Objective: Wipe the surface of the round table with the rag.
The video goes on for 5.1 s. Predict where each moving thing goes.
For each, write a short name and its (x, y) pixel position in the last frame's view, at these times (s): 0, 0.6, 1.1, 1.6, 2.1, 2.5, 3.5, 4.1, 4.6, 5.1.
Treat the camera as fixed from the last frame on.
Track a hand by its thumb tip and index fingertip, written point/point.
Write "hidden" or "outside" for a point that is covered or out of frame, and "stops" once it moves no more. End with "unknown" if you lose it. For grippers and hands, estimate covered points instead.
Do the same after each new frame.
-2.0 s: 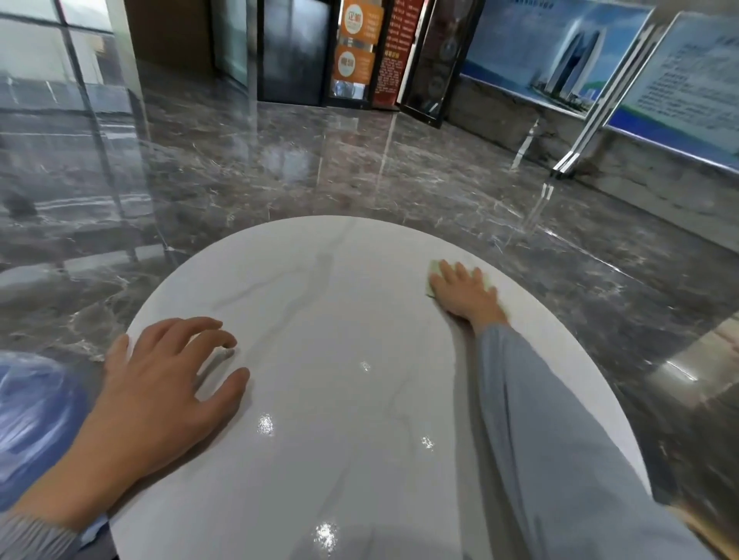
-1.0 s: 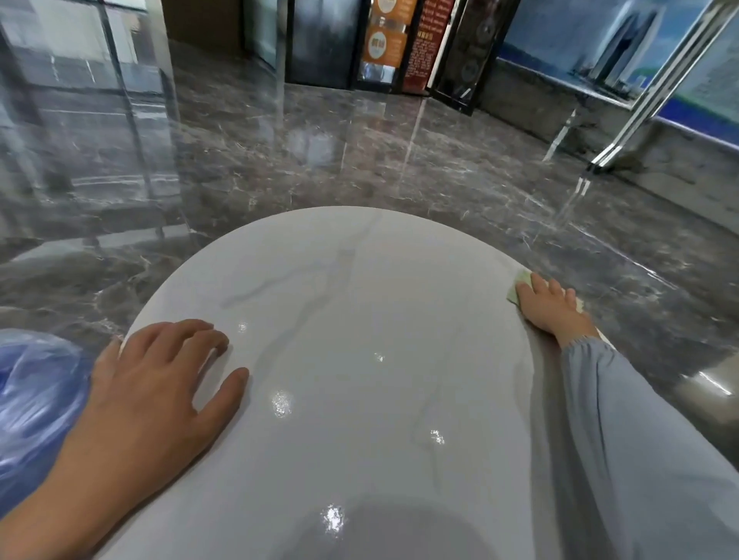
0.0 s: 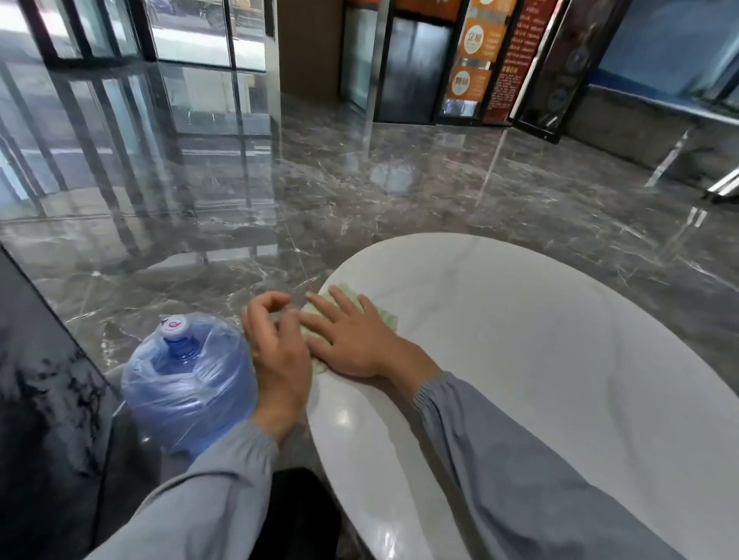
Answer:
green striped rag: (345, 327) outside (392, 479) outside (356, 411) outside outside outside outside outside
left hand: (288, 312)/(289, 300) (347, 431)/(347, 408) (353, 398)/(356, 389) (371, 401)/(372, 391) (293, 361)/(302, 361) (403, 434)/(398, 419) (474, 498)/(470, 483) (475, 502)/(473, 486) (477, 500)/(472, 483) (476, 497)/(470, 478)
right hand: (303, 335)/(294, 313) outside/(388, 537) (330, 492)/(330, 427) outside/(391, 514) (296, 418)/(305, 368) outside/(389, 488) (661, 557)/(665, 497) (637, 540)/(640, 478) outside/(548, 511) outside/(571, 528)

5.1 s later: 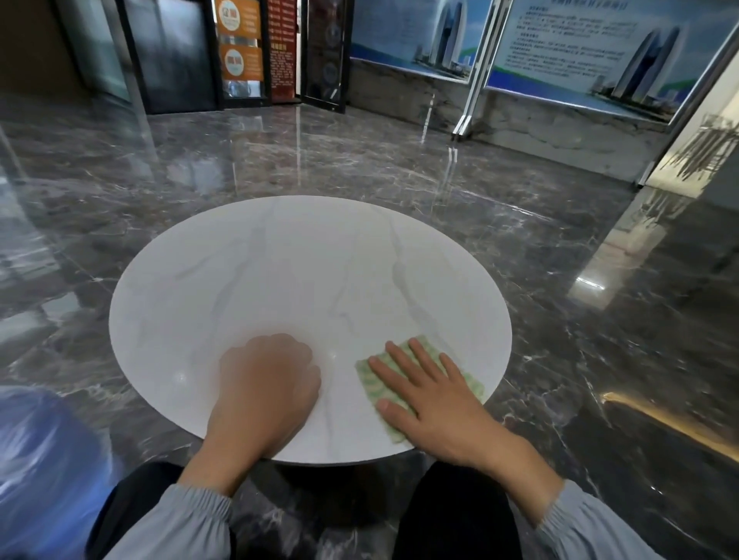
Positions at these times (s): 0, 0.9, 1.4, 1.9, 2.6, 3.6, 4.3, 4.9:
green striped rag: (415, 386) (460, 349) (430, 365) (359, 376) (383, 309) (329, 342) (419, 271) (426, 366)
left hand: (308, 370)/(306, 364) (309, 373)/(307, 367) (307, 367)/(306, 365) (294, 361)/(286, 346) (289, 358)/(285, 348) (272, 348)/(271, 337) (274, 352)/(277, 345) (268, 345)/(270, 336)
right hand: (385, 401)/(373, 355) (443, 350)/(441, 319) (415, 372)/(406, 334) (328, 399)/(313, 355) (357, 314)/(354, 289) (297, 359)/(285, 326) (399, 272)/(404, 256) (405, 381)/(390, 345)

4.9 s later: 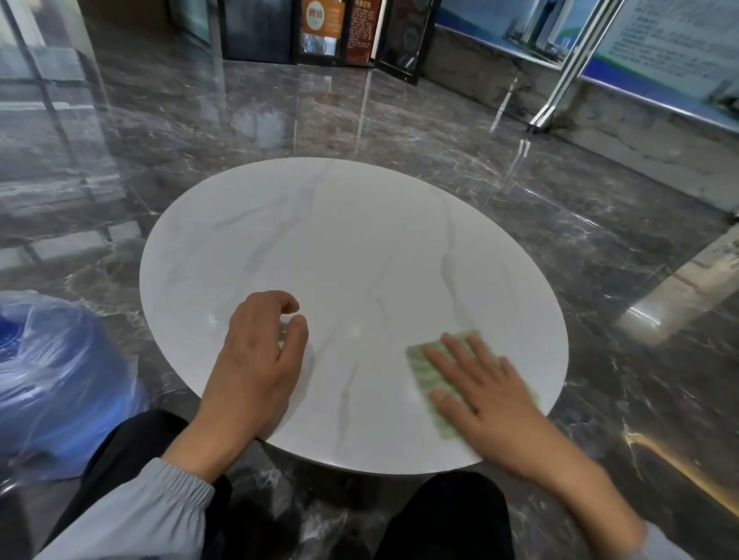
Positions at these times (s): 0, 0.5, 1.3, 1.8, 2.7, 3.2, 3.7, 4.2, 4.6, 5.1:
green striped rag: (464, 382) (380, 264) (348, 271) (389, 392) (351, 361) (230, 299) (222, 306) (194, 260) (186, 305) (189, 249)
left hand: (294, 320)/(297, 310) (284, 313)/(288, 305) (236, 305)/(248, 289) (185, 305)/(206, 287) (152, 287)/(147, 271) (138, 231)/(158, 225) (110, 240)/(136, 222) (96, 249)/(117, 225) (90, 250)/(112, 225) (80, 244)/(102, 224)
right hand: (437, 395)/(427, 348) (353, 265)/(353, 241) (316, 273)/(320, 247) (362, 414)/(349, 361) (323, 374)/(310, 331) (194, 315)/(185, 275) (183, 322)/(177, 277) (153, 272)/(144, 240) (144, 326)/(128, 282) (143, 258)/(139, 231)

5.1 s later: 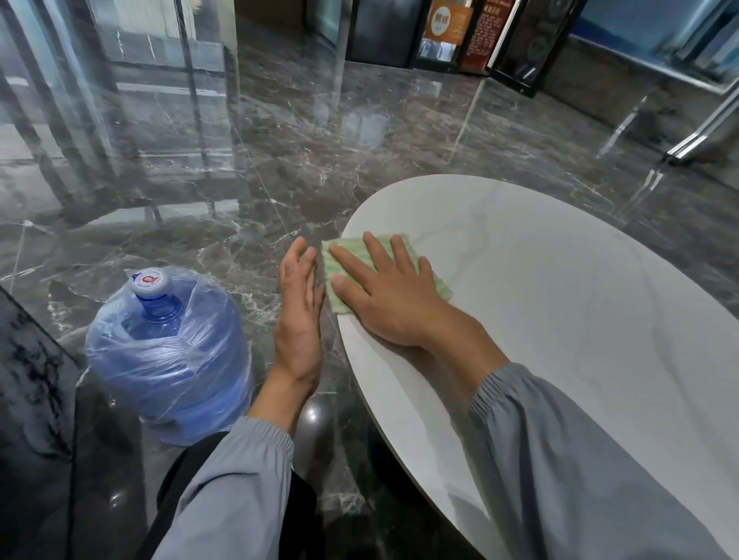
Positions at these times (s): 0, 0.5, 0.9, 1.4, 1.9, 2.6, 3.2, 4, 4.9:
green striped rag: (379, 274) (518, 402) (483, 339) (403, 212) (394, 276) (640, 371) (443, 245) (709, 329) (642, 271)
left hand: (297, 259)/(303, 233) (353, 294)/(349, 253) (367, 294)/(364, 250) (334, 261)/(335, 231) (326, 262)/(315, 231) (445, 310)/(434, 304) (434, 317)/(430, 301) (440, 316)/(434, 302) (471, 267)/(451, 254)
right hand: (337, 277)/(332, 244) (479, 412)/(464, 353) (443, 341)/(439, 297) (373, 210)/(375, 189) (360, 283)/(348, 247) (600, 361)/(597, 325) (407, 244)/(408, 221) (674, 318)/(680, 301) (618, 266)/(620, 252)

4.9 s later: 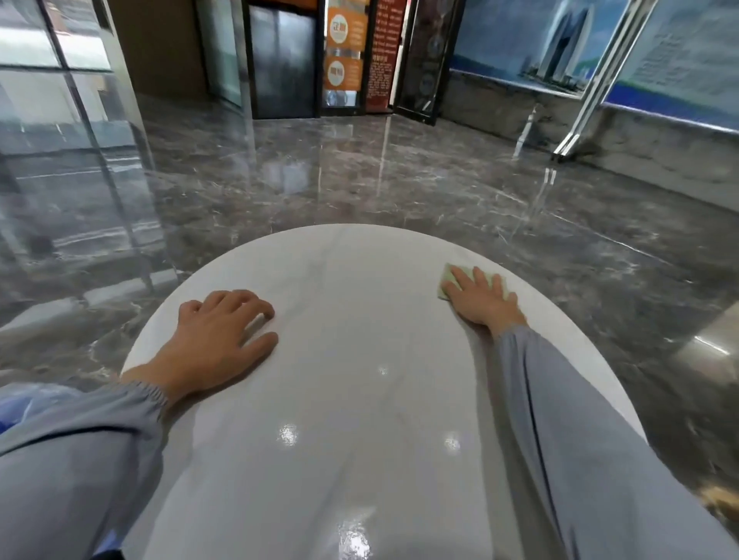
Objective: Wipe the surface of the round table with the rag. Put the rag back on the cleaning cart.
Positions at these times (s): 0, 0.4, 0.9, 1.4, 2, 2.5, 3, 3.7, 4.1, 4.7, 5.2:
green striped rag: (471, 285) (460, 262) (275, 249) (454, 250) (238, 255) (387, 234) (543, 317) outside outside outside outside
left hand: (273, 331)/(272, 316) (275, 334)/(274, 316) (273, 334)/(270, 314) (275, 333)/(274, 314) (274, 333)/(270, 314) (272, 331)/(271, 314) (275, 335)/(271, 319) (384, 532)/(384, 497) outside/(398, 535) (362, 511)/(374, 490) outside
right hand: (448, 285)/(454, 271) (435, 263)/(443, 250) (246, 255)/(248, 241) (444, 247)/(458, 243) (187, 270)/(194, 269) (381, 231)/(388, 223) (533, 316)/(544, 304) outside/(525, 525) outside/(432, 532) outside/(430, 530) outside

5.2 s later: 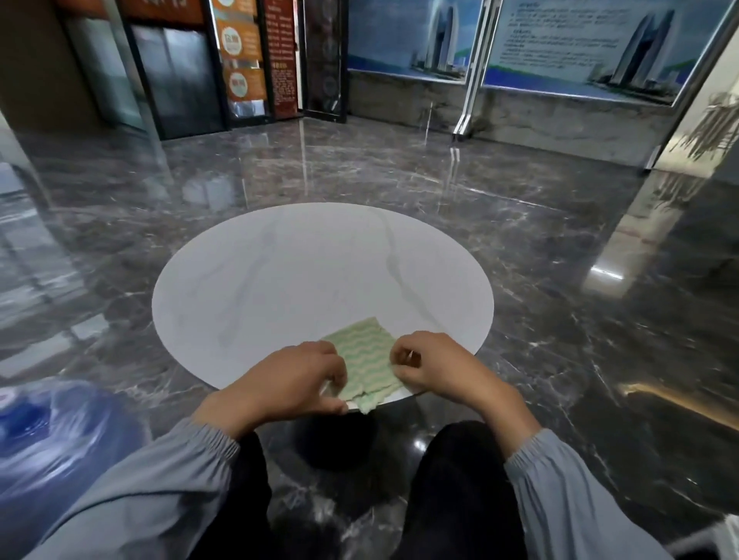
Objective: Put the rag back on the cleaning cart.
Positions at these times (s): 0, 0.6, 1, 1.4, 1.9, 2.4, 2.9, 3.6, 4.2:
green striped rag: (363, 363) (357, 361) (368, 355) (370, 360) (374, 362) (375, 352) (380, 322) (489, 229) outside
left hand: (349, 410)/(339, 385) (341, 381)/(335, 381) (346, 315)/(343, 318) (371, 388)/(366, 389) (330, 341)/(320, 345) (343, 317)/(338, 323) (348, 272)/(346, 268) (467, 207)/(467, 217) outside
right hand: (398, 370)/(394, 366) (387, 379)/(388, 364) (401, 328)/(396, 325) (425, 359)/(412, 357) (378, 313)/(368, 303) (393, 307)/(391, 305) (421, 275)/(420, 280) (533, 198)/(530, 210) outside

